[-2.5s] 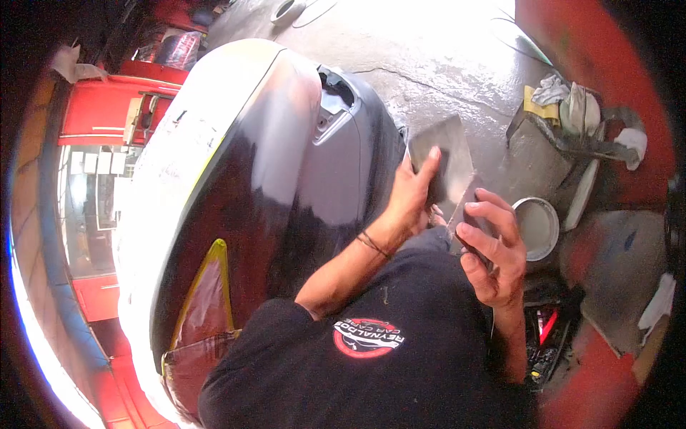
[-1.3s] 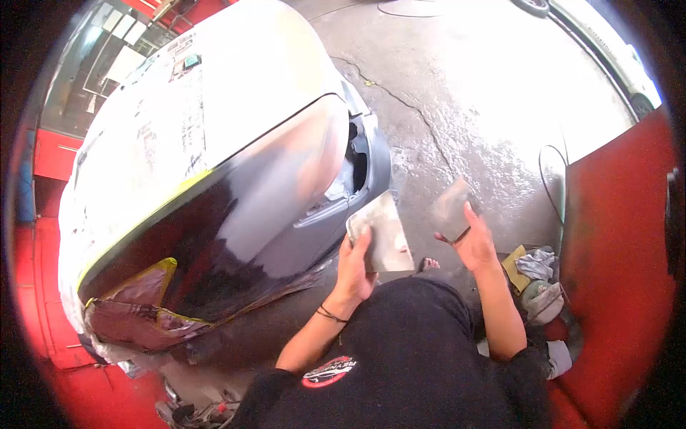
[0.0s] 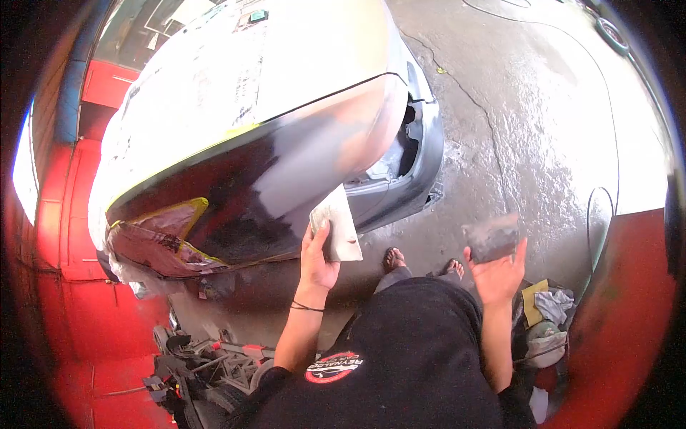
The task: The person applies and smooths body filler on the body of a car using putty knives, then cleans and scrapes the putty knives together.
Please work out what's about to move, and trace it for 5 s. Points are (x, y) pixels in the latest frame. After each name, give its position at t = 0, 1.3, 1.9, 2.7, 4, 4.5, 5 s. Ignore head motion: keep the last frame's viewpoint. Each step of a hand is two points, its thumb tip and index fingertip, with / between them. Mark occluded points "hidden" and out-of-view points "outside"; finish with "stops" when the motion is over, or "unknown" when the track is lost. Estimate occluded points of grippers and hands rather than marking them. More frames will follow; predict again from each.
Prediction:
larger metal putty knife: (338, 225) (252, 149) (214, 151) (228, 163) (237, 161) stops
smaller metal putty knife: (493, 238) (425, 184) (325, 207) (391, 148) (377, 179) (400, 101) (385, 155)
left hand: (325, 222)/(327, 209) (235, 148)/(239, 141) (207, 152)/(216, 138) (217, 150)/(231, 144) (226, 148)/(235, 138) stops
right hand: (525, 241)/(504, 223) (436, 199)/(425, 178) (367, 269)/(342, 258) (395, 167)/(372, 161) (377, 190)/(365, 172) (410, 116)/(393, 89) (370, 170)/(363, 151)

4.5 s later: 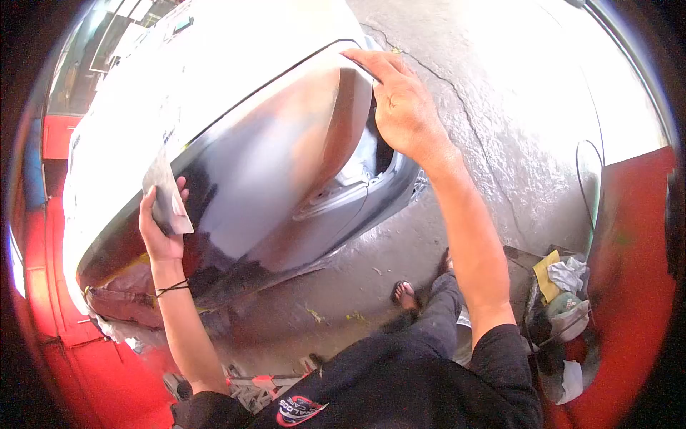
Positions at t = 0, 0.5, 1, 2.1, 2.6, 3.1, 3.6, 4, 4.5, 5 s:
larger metal putty knife: (167, 195) (168, 202) (169, 198) (169, 198) (170, 196) (231, 222) (187, 238) (156, 183) (157, 179) (149, 192)
smaller metal putty knife: (364, 69) (357, 152) (364, 75) (370, 77) (336, 193) (384, 232) (376, 236) (365, 60) (349, 225) (400, 78)
left hand: (152, 189)/(164, 173) (152, 189)/(164, 173) (152, 188)/(166, 171) (150, 189)/(164, 171) (153, 188)/(166, 169) (209, 218)/(222, 198) (161, 245)/(172, 220) (139, 192)/(146, 177) (139, 190)/(149, 177) (133, 190)/(143, 174)
right hand: (383, 88)/(351, 54) (340, 175)/(324, 151) (385, 96)/(352, 59) (389, 92)/(360, 61) (326, 214)/(307, 195) (381, 255)/(376, 214) (383, 259)/(363, 235) (384, 77)/(352, 47) (372, 242)/(335, 230) (399, 81)/(382, 61)

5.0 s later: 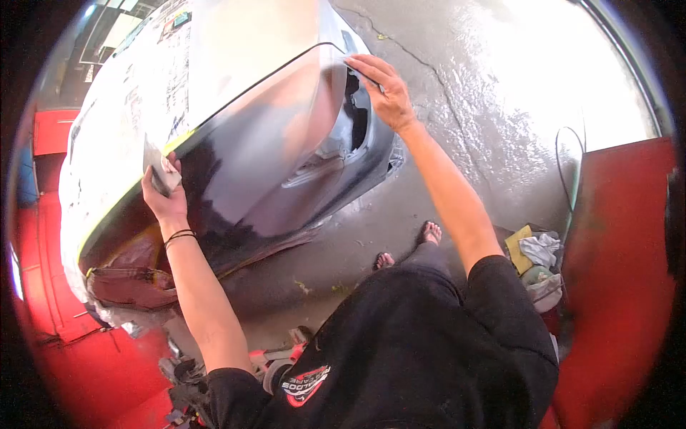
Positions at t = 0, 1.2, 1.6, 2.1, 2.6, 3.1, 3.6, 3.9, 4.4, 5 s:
larger metal putty knife: (161, 168) (251, 217) (254, 289) (250, 262) (234, 233) (225, 241) (235, 254) (250, 248) (187, 268) (247, 295)
smaller metal putty knife: (366, 75) (352, 201) (352, 71) (338, 135) (342, 158) (320, 171) (332, 190) (286, 269) (224, 359) (262, 329)
left hand: (149, 167)/(155, 154) (230, 225)/(241, 215) (240, 294)/(246, 285) (235, 263)/(247, 261) (219, 227)/(230, 231) (211, 236)/(221, 239) (218, 250)/(229, 246) (234, 251)/(240, 237) (173, 272)/(178, 258) (233, 293)/(238, 280)
right hand: (365, 77)/(350, 62) (381, 223)/(348, 212) (357, 83)/(336, 67) (337, 154)/(319, 143) (342, 163)/(336, 146) (324, 182)/(311, 170) (331, 201)/(324, 186) (302, 278)/(289, 250) (229, 374)/(206, 365) (260, 339)/(252, 327)

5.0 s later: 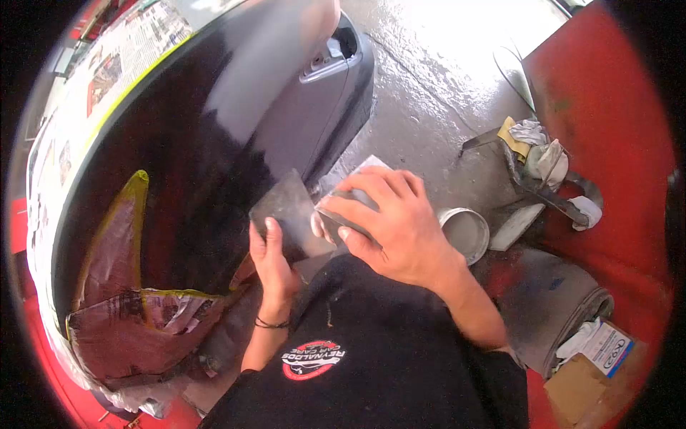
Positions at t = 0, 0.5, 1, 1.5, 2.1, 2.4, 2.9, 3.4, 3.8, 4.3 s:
larger metal putty knife: (289, 217) (336, 251) (292, 82) (333, 61) outside outside outside outside hidden (94, 58)
smaller metal putty knife: (354, 201) (375, 243) (347, 141) (414, 86) (494, 14) outside outside outside hidden outside
left hand: (268, 218)/(269, 202) (331, 246)/(332, 226) (266, 78)/(271, 70) (306, 50)/(321, 45) outside outside outside outside unknown
right hand: (352, 232)/(334, 205) (364, 272)/(354, 252) (350, 196)/(325, 168) (417, 108)/(408, 83) (514, 13)/(496, 6) outside outside outside unknown

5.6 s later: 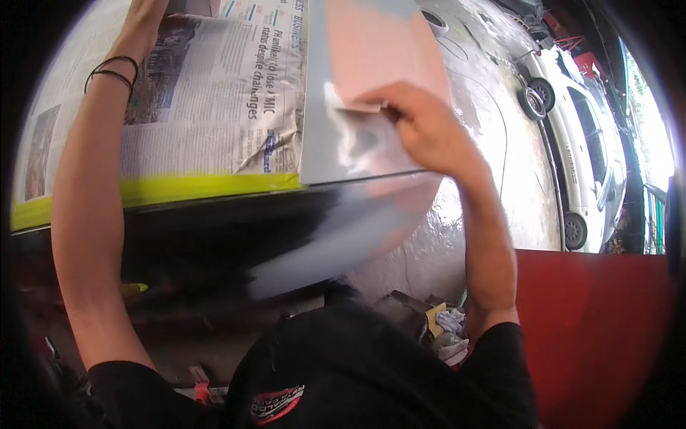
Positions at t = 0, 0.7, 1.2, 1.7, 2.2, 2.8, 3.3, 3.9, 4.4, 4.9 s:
larger metal putty knife: (191, 6) (189, 2) (192, 5) (193, 5) (193, 6) outside outside (353, 250) outside outside
smaller metal putty knife: (362, 107) outside outside (351, 115) outside (354, 53) (470, 234) (460, 245) (457, 75) (342, 2)
left hand: outside outside outside outside outside outside outside (341, 253)/(335, 199) unknown
right hand: (400, 110)/(369, 91) outside outside (380, 128)/(352, 103) (395, 8)/outside (381, 51)/(347, 37) (457, 252)/(470, 230) (424, 284)/(427, 281) (456, 81)/(452, 58) (361, 6)/outside

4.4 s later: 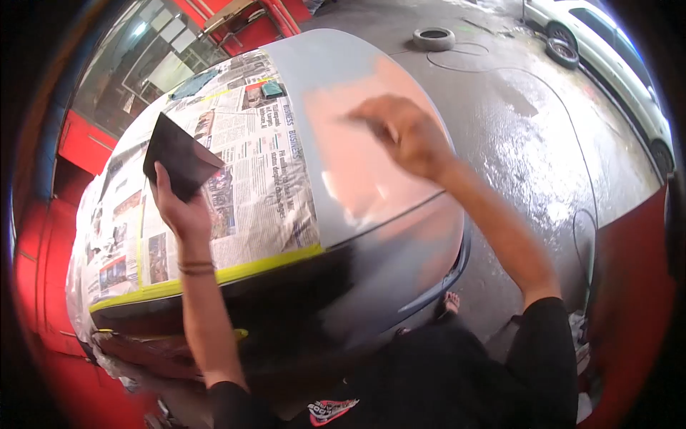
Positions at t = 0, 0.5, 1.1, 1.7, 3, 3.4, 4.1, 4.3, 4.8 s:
larger metal putty knife: (181, 157) (194, 153) (196, 153) (196, 153) (212, 154) (221, 224) outside hidden (505, 354)
smaller metal putty knife: (370, 123) (317, 97) (329, 108) (318, 88) (366, 186) (438, 302) (516, 398) (510, 405) (553, 341)
left hand: (160, 168)/(164, 153) (179, 150)/(180, 147) (183, 149)/(180, 145) (184, 147)/(174, 155) (183, 144)/(180, 137) (186, 243)/(200, 212) outside unknown
right hand: (374, 128)/(355, 116) (330, 92)/(315, 89) (347, 96)/(327, 100) (337, 84)/(324, 87) (392, 177)/(363, 173) (446, 334)/(435, 315) (512, 408)/(517, 396) (512, 412)/(517, 398) (555, 351)/(555, 333)

